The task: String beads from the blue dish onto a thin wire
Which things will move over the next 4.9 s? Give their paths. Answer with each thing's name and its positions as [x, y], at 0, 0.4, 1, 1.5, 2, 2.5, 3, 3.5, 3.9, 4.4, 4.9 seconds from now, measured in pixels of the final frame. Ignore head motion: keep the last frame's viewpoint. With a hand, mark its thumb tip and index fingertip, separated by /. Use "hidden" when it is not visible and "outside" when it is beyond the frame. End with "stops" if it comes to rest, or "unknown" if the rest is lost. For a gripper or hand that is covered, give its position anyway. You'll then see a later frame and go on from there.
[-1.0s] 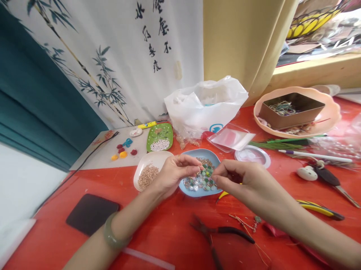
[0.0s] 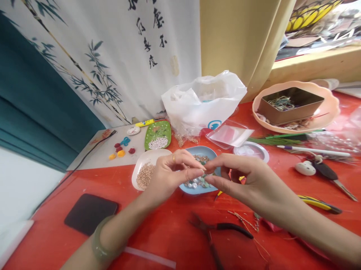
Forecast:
thin wire strung with beads: [257, 221] [254, 215] [197, 194] [198, 193] [194, 204] [203, 203] [210, 198] [211, 196] stops
left hand: [204, 172]/[203, 172] [210, 177]/[216, 168] [213, 177]/[214, 182] [202, 164]/[217, 173] [192, 215]/[200, 197] [177, 206]/[180, 206] [198, 164]/[203, 166] [193, 161]/[200, 164] [190, 158]/[195, 160] [188, 155]/[192, 157] [195, 163]/[197, 165]
right hand: [206, 177]/[203, 178] [213, 175]/[215, 186] [289, 102]/[285, 107] [282, 104]/[283, 107] [263, 118]/[258, 117] [259, 132]/[259, 135] [232, 136]/[234, 149] [231, 139]/[233, 151] [230, 139]/[234, 150] [229, 140]/[232, 153] [227, 141]/[231, 154]

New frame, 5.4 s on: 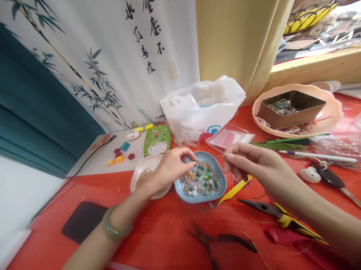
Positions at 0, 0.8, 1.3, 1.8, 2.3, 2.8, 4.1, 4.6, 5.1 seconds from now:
thin wire strung with beads: [210, 205] [211, 207] [209, 210] [209, 209] [208, 211] [208, 234] [198, 234] [192, 213] [197, 216]
green bead: [197, 162] [201, 165] [199, 167] [200, 170] [207, 179] [216, 190] hidden hidden hidden
left hand: [194, 163]/[196, 161] [201, 168]/[200, 163] [198, 168]/[196, 165] [202, 172]/[197, 168] [208, 180]/[203, 175] [215, 191]/[212, 184] [209, 229]/[206, 205] [189, 227]/[192, 212] [185, 228]/[187, 222]
right hand: [223, 152]/[228, 165] [217, 170]/[222, 179] [215, 191]/[218, 201] [215, 191]/[217, 200] [205, 182]/[207, 176] [221, 113]/[226, 128] [298, 34]/[298, 33] [274, 122]/[274, 120] [270, 128]/[270, 127]

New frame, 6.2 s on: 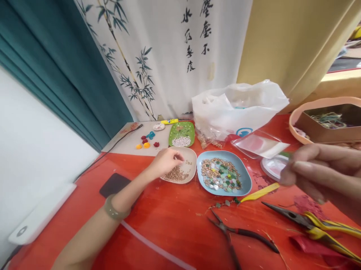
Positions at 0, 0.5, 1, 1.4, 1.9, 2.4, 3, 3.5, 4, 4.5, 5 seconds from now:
thin wire strung with beads: [219, 205] [221, 203] [226, 205] [225, 205] [225, 206] [224, 205] [224, 205] [224, 205] [223, 204] [226, 205] [240, 223]
small gold bead: hidden hidden hidden [191, 166] [222, 184] [225, 188] [226, 189] [226, 190] [226, 190] [232, 184] hidden
left hand: [182, 163]/[184, 163] [187, 172]/[188, 173] [187, 172]/[186, 172] [191, 167]/[189, 170] [224, 185]/[218, 182] [228, 189]/[224, 186] [229, 189]/[226, 189] [229, 189]/[225, 189] [227, 188]/[225, 186] [233, 182]/[231, 187] [261, 155]/[269, 151]
right hand: [287, 164]/[288, 173] [248, 173]/[252, 180] [247, 174]/[252, 180] [247, 173]/[251, 179] [238, 196]/[239, 204] [233, 199]/[238, 210] [236, 203]/[240, 211] [234, 200]/[239, 210] [229, 196]/[233, 206] [231, 191]/[228, 192] [286, 142]/[280, 161]

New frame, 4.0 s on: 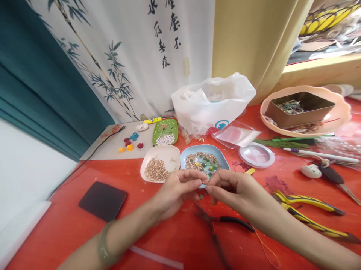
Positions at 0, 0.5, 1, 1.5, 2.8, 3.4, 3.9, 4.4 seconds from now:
thin wire strung with beads: [201, 197] [202, 197] [206, 214] [204, 198] [197, 202] [207, 191] [209, 187] [211, 187]
left hand: [204, 181]/[204, 178] [208, 174]/[206, 179] [223, 146]/[233, 141] [221, 178]/[227, 190] [192, 205]/[198, 204] [190, 168]/[192, 171] [200, 168]/[205, 172] [214, 172]/[217, 174]
right hand: [207, 187]/[210, 196] [206, 183]/[205, 184] [238, 131]/[237, 149] [293, 77]/[288, 87] [272, 119]/[270, 117] [252, 128]/[248, 129] [245, 132]/[240, 132] [246, 133]/[243, 141]

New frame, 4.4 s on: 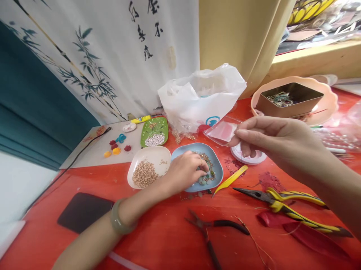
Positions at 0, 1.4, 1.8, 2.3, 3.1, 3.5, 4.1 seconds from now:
left hand: [206, 172]/[209, 174] [190, 155]/[193, 156] [189, 156]/[193, 158] [191, 162]/[201, 163] [188, 156]/[193, 158] [181, 155]/[186, 158] [180, 158]/[184, 161]

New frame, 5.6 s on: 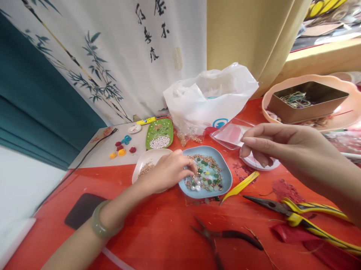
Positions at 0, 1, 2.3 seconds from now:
left hand: [192, 171]/[194, 175] [202, 177]/[206, 178] [211, 181]/[217, 182]

